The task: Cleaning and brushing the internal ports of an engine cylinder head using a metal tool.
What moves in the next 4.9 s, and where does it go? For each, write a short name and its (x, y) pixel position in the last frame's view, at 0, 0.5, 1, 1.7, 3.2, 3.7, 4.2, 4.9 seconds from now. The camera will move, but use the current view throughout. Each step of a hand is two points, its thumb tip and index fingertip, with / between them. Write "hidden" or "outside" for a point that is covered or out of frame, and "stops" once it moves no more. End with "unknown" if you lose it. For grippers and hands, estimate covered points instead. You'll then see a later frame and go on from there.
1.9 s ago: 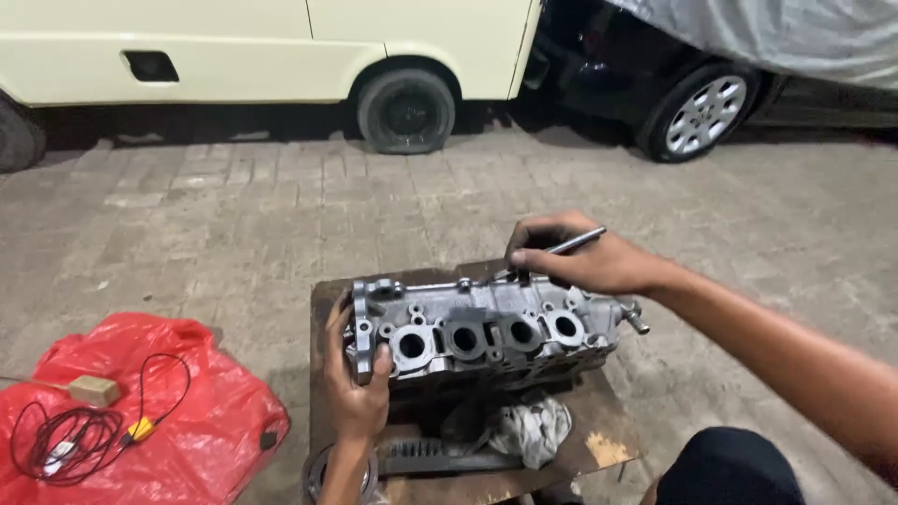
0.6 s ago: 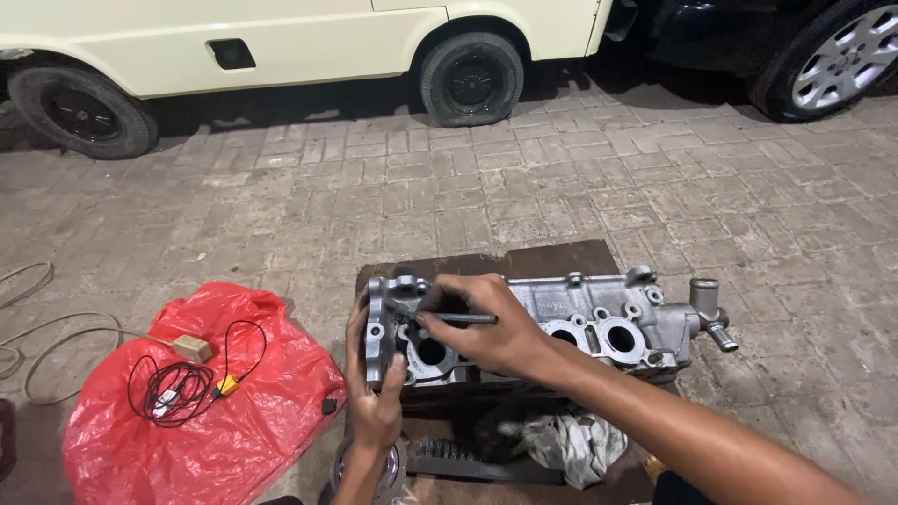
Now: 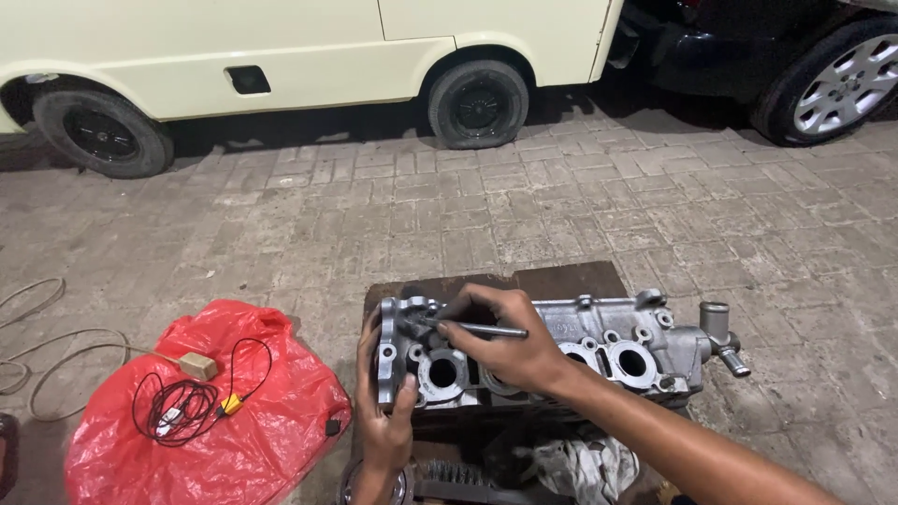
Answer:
slim metal-handled cleaning brush: (469, 327) (460, 356) (453, 364) (458, 334) (574, 322) (489, 366) (445, 354) (441, 352)
left hand: (411, 377)/(386, 325) (411, 376)/(386, 324) (409, 377)/(386, 325) (411, 379)/(386, 325) (423, 398)/(382, 324) (445, 397)/(372, 325) stops
right hand: (440, 331)/(443, 329) (430, 358)/(427, 351) (430, 359)/(425, 357) (435, 339)/(426, 340) (544, 296)/(537, 323) (465, 351)/(455, 369) (422, 347)/(413, 368) (415, 343)/(397, 361)

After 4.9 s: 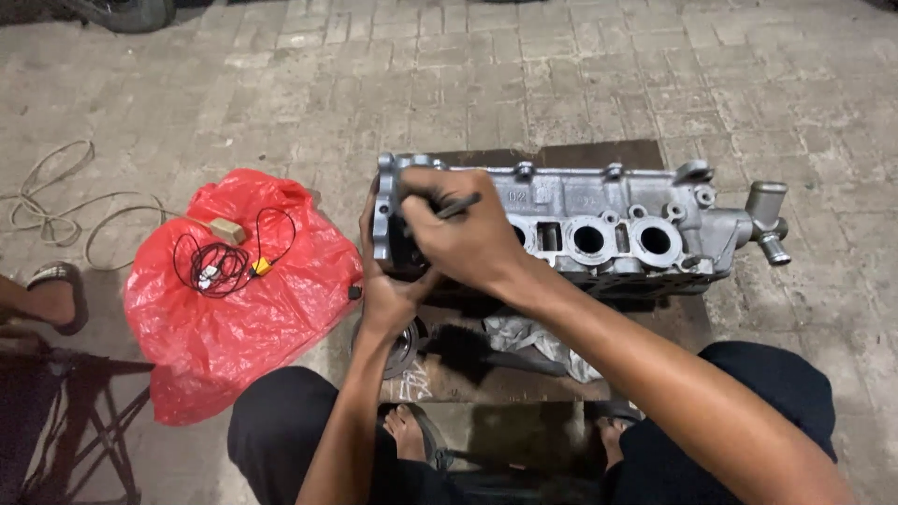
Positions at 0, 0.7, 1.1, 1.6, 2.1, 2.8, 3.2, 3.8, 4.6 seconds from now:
slim metal-handled cleaning brush: (441, 215) (492, 153) (488, 198) (453, 216) (439, 223) (450, 206) (434, 234) (443, 234) (469, 198)
right hand: (414, 204)/(393, 220) (456, 133)/(432, 124) (481, 198)/(459, 201) (437, 211)/(428, 214) (421, 223)/(419, 224) (427, 207)/(421, 199) (426, 235)/(417, 227) (427, 239)/(421, 234) (473, 191)/(459, 189)

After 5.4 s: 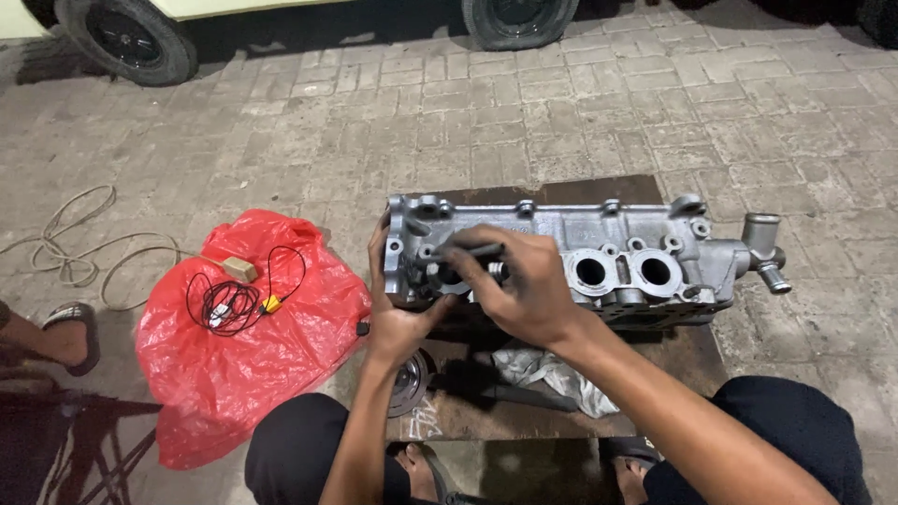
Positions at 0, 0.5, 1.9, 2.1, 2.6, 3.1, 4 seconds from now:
slim metal-handled cleaning brush: (457, 255) (457, 276) (455, 266) (460, 251) (451, 267) stops
right hand: (446, 253)/(444, 247) (448, 269)/(439, 267) (442, 266)/(433, 261) (445, 245)/(434, 248) (443, 255)/(433, 265) stops

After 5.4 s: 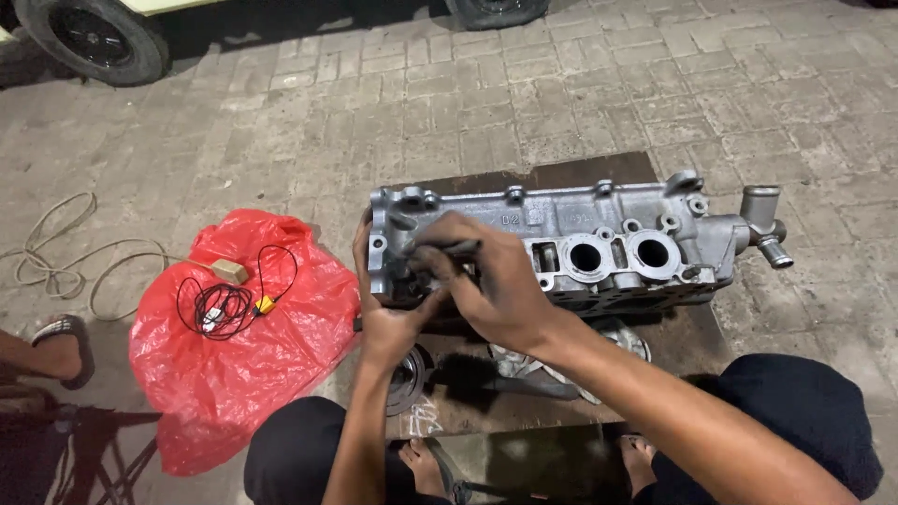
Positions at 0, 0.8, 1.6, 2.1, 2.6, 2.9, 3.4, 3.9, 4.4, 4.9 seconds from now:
slim metal-handled cleaning brush: (439, 254) (428, 262) (434, 250) (434, 245) (433, 257) (434, 259) (435, 256) (471, 249) (456, 254) (455, 259)
right hand: (420, 253)/(409, 251) (422, 258)/(404, 255) (416, 248)/(402, 248) (418, 243)/(402, 237) (422, 262)/(407, 257) (425, 258)/(411, 260) (423, 258)/(405, 253) (464, 252)/(458, 251) (440, 260)/(429, 262) (441, 263)/(427, 263)

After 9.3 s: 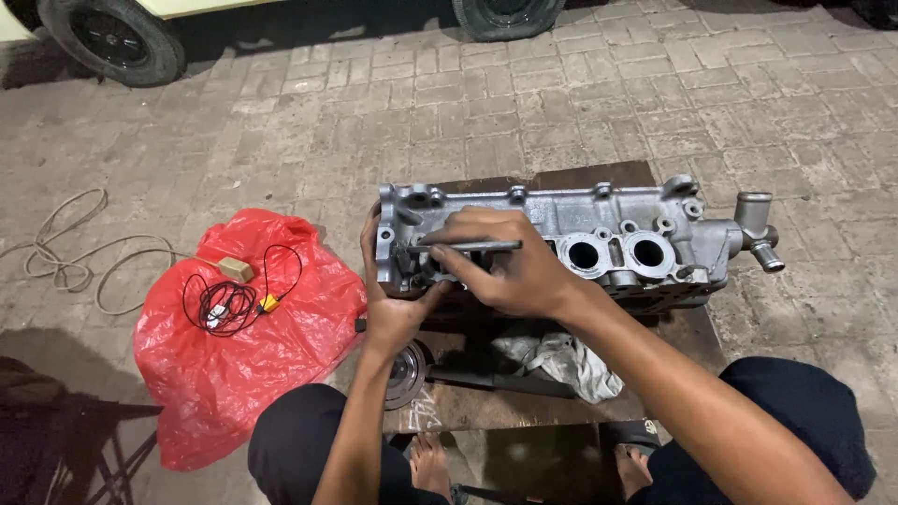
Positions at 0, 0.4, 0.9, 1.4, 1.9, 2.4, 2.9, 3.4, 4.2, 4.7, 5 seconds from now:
right hand: (433, 248)/(426, 256) (434, 255)/(423, 255) (431, 263)/(424, 258) (437, 255)/(427, 249) (433, 266)/(425, 261) (434, 257)/(423, 249) (432, 270)/(422, 260) (432, 271)/(426, 263) (436, 264)/(428, 257) (433, 274)/(428, 272) (440, 273)/(429, 270)

